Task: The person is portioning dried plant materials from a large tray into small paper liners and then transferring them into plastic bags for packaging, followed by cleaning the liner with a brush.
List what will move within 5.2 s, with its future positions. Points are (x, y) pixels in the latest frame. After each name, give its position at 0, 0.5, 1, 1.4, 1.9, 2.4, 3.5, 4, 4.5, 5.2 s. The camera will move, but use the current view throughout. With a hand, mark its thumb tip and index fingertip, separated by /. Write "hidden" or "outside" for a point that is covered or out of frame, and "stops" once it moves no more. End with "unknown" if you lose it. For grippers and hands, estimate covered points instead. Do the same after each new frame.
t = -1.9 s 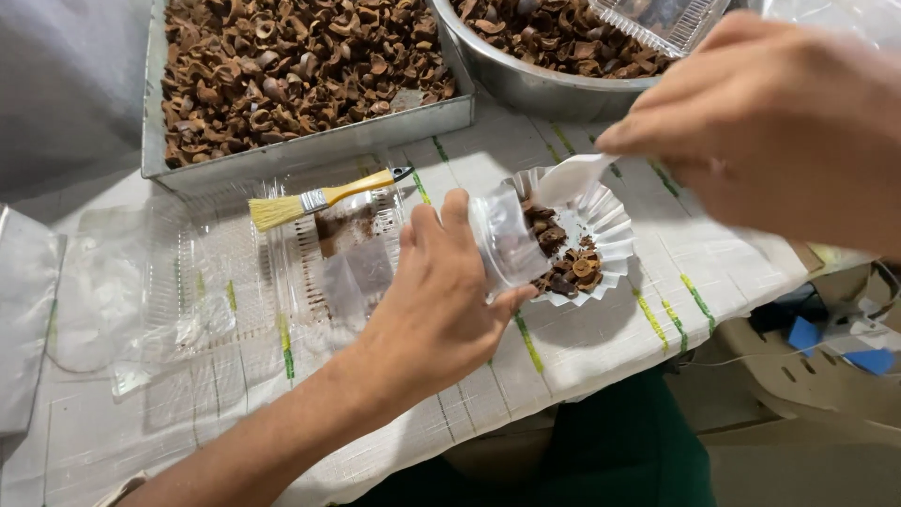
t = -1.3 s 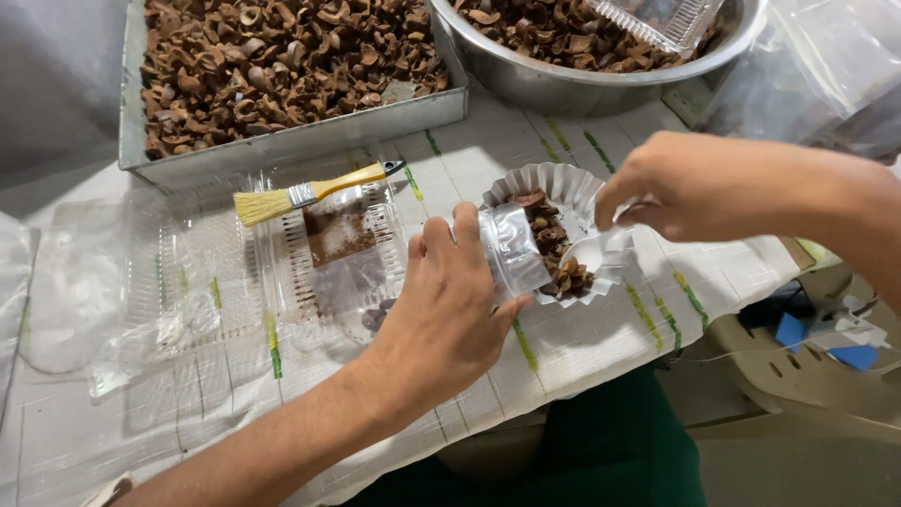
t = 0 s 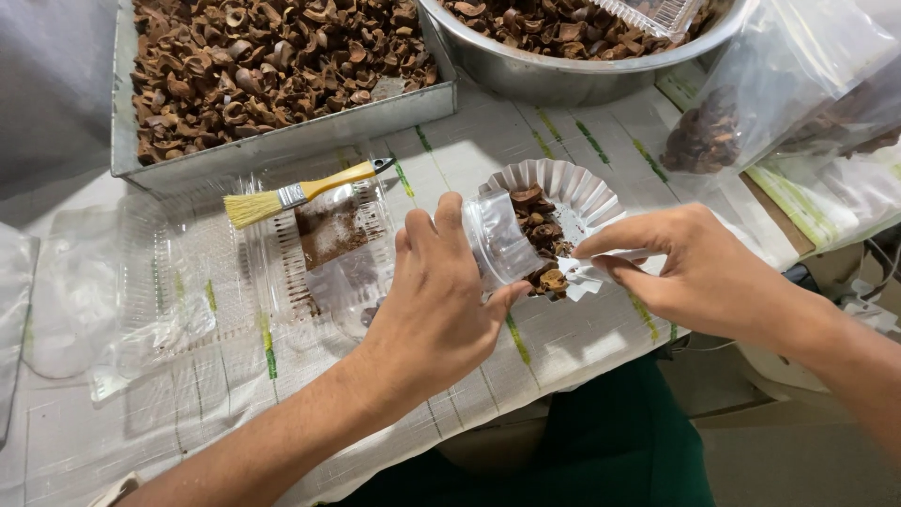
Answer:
white plastic spoon: (598, 262) (592, 261) (621, 192) (534, 183) (566, 201) (557, 232) (534, 213) (620, 212) (585, 245) (598, 205)
small clear plastic zip bag: (487, 242) (490, 235) (479, 234) (474, 228) (477, 233) (477, 232) (482, 239) stops
left hand: (522, 288)/(463, 204) (529, 275)/(459, 190) (520, 282)/(451, 202) (511, 279)/(452, 202) (509, 273)/(451, 221) (506, 265)/(447, 217) (520, 282)/(457, 202) (507, 291)/(463, 225) (502, 289)/(462, 227) (517, 285)/(462, 222)
right hand: (602, 274)/(570, 259) (622, 272)/(574, 261) (644, 211)/(614, 184) (587, 181)/(556, 174) (619, 211)/(572, 190) (571, 248)/(550, 232) (587, 198)/(556, 200) (649, 208)/(639, 217) (581, 263)/(564, 259) (602, 221)/(581, 201)

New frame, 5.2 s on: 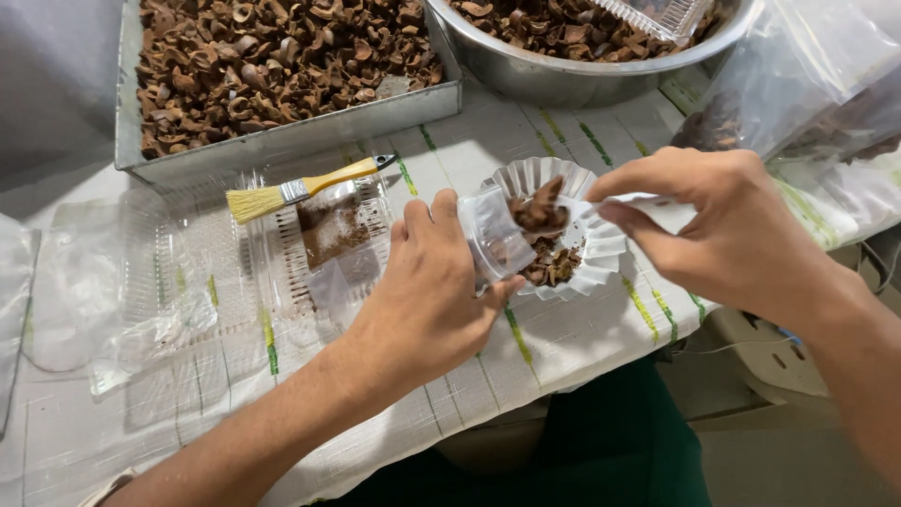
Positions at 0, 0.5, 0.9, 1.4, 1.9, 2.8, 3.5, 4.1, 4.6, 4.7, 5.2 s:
white plastic spoon: (602, 206) (628, 179) (600, 245) (585, 232) (631, 201) (571, 198) (592, 209) (602, 177) (620, 223) (613, 225) (590, 275)
small clear plastic zip bag: (486, 241) (495, 242) (492, 247) (490, 242) (478, 251) (472, 271) (467, 266) (493, 265) (503, 269) (499, 267) (497, 261)
left hand: (520, 284)/(467, 221) (524, 287)/(468, 209) (517, 290)/(468, 220) (520, 283)/(468, 213) (525, 287)/(448, 211) (512, 289)/(435, 241) (513, 279)/(429, 219) (541, 290)/(468, 220) (541, 307)/(484, 226) (540, 308)/(486, 228) (542, 289)/(469, 220)
right hand: (606, 221)/(586, 202) (652, 177)/(626, 173) (614, 246)/(587, 252) (610, 244)/(570, 234) (643, 214)/(615, 200) (617, 195)/(570, 186) (633, 217)/(584, 207) (675, 177)/(625, 168) (683, 236)/(638, 212) (671, 242)/(631, 217) (650, 305)/(603, 271)

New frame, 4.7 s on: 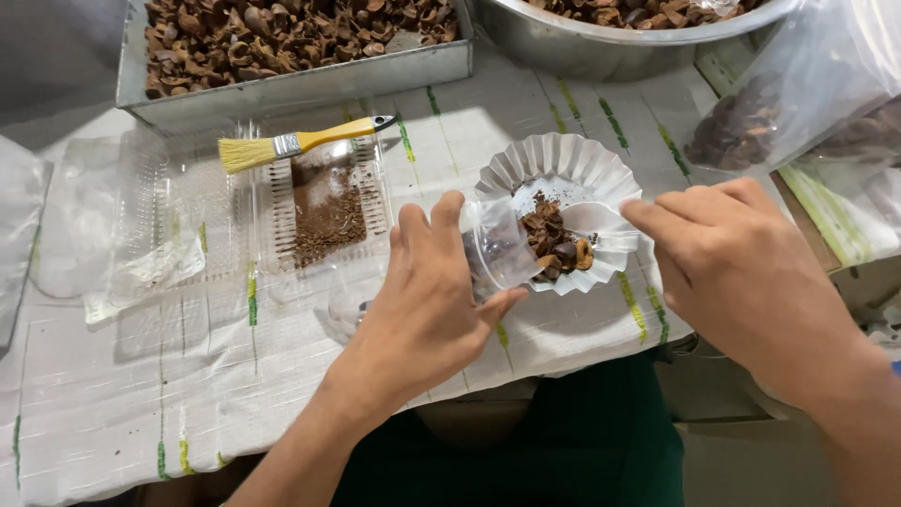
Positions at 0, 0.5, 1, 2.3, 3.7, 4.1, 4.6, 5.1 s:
white plastic spoon: (611, 218) (578, 269) (579, 262) (610, 183) (601, 250) (556, 246) (641, 271) (649, 241)
small clear plastic zip bag: (481, 251) (481, 244) (487, 229) (488, 244) (472, 245) (490, 269) (474, 264) (483, 226)
left hand: (520, 298)/(471, 208) (525, 278)/(457, 198) (530, 249)/(455, 181) (534, 286)/(466, 197) (515, 277)/(446, 197) (529, 298)/(474, 218) (518, 297)/(457, 212) (515, 276)/(470, 196)
right hand: (671, 244)/(631, 212) (636, 308)/(592, 267) (619, 292)/(581, 255) (703, 189)/(634, 182) (651, 273)/(603, 248) (613, 265)/(562, 232) (674, 306)/(655, 269) (683, 249)/(675, 248)

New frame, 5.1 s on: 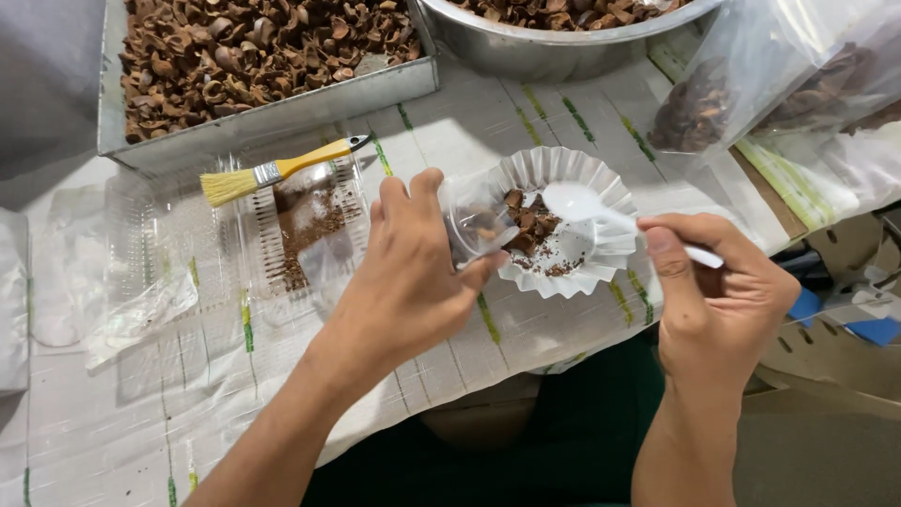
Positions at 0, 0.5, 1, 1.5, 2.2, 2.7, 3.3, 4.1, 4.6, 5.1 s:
white plastic spoon: (622, 221) (612, 212) (601, 200) (588, 180) (628, 186) (645, 191) (637, 227) (607, 252) (606, 245) (608, 213)
small clear plastic zip bag: (465, 225) (455, 246) (465, 250) (466, 245) (465, 251) (472, 250) (485, 233) (485, 225) (476, 221) (479, 246)
left hand: (501, 270)/(449, 198) (488, 285)/(439, 206) (498, 285)/(454, 212) (496, 285)/(451, 208) (496, 287)/(449, 220) (500, 288)/(453, 217) (508, 273)/(459, 204) (507, 258)/(458, 187) (505, 255)/(457, 185) (518, 276)/(465, 201)
right hand: (655, 225)/(648, 225) (645, 222)/(634, 210) (639, 202)/(629, 185) (628, 169)/(624, 167) (673, 180)/(657, 160) (690, 193)/(680, 185) (687, 215)/(674, 206) (649, 250)/(630, 253) (649, 242)/(630, 240) (664, 218)/(647, 209)

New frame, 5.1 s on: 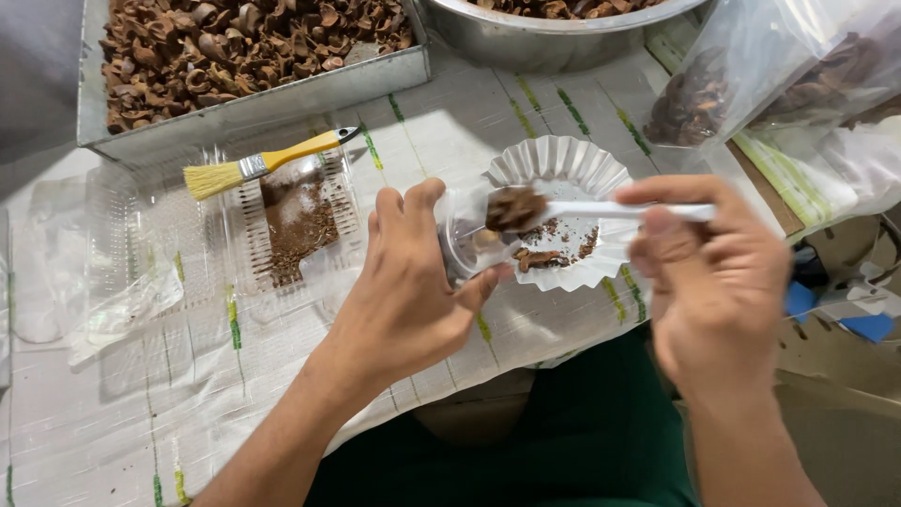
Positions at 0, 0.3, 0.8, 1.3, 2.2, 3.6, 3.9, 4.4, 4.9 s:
white plastic spoon: (591, 210) (603, 204) (661, 194) (593, 215) (590, 219) (609, 266) (604, 270) (606, 273) (607, 234)
small clear plastic zip bag: (462, 242) (443, 237) (455, 269) (445, 251) (468, 242) (479, 247) (480, 246) (471, 245) (466, 255)
left hand: (502, 273)/(447, 196) (498, 268)/(430, 184) (529, 302)/(449, 194) (509, 287)/(426, 201) (502, 276)/(438, 205) (511, 279)/(447, 222) (508, 277)/(449, 215) (508, 272)/(443, 204) (505, 288)/(444, 206)
right hand: (647, 215)/(631, 205) (668, 212)/(659, 196) (655, 206)/(591, 202) (716, 208)/(659, 193) (615, 245)/(594, 224) (649, 264)/(633, 263) (648, 278)/(629, 264) (655, 283)/(635, 264) (664, 237)/(640, 222)

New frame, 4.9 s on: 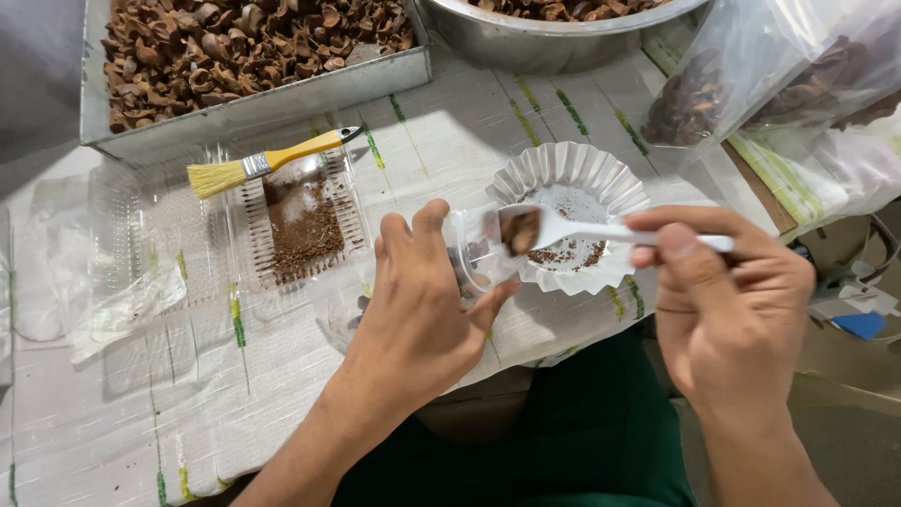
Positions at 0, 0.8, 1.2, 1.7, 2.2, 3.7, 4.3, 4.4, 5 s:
white plastic spoon: (608, 232) (594, 254) (575, 270) (590, 251) (629, 248) (609, 274) (635, 225) (637, 218) (622, 263)
left hand: (508, 286)/(448, 206) (501, 278)/(432, 206) (506, 277)/(438, 206) (508, 279)/(444, 212) (508, 282)/(443, 226) (512, 281)/(442, 210) (513, 293)/(444, 214) (510, 295)/(445, 218) (511, 292)/(443, 228)
right hand: (664, 235)/(640, 221) (630, 287)/(621, 267) (638, 302)/(615, 276) (638, 280)/(624, 257) (679, 261)/(663, 250) (663, 271)/(640, 267) (684, 239)/(671, 232) (681, 223)/(668, 218) (672, 254)/(653, 258)

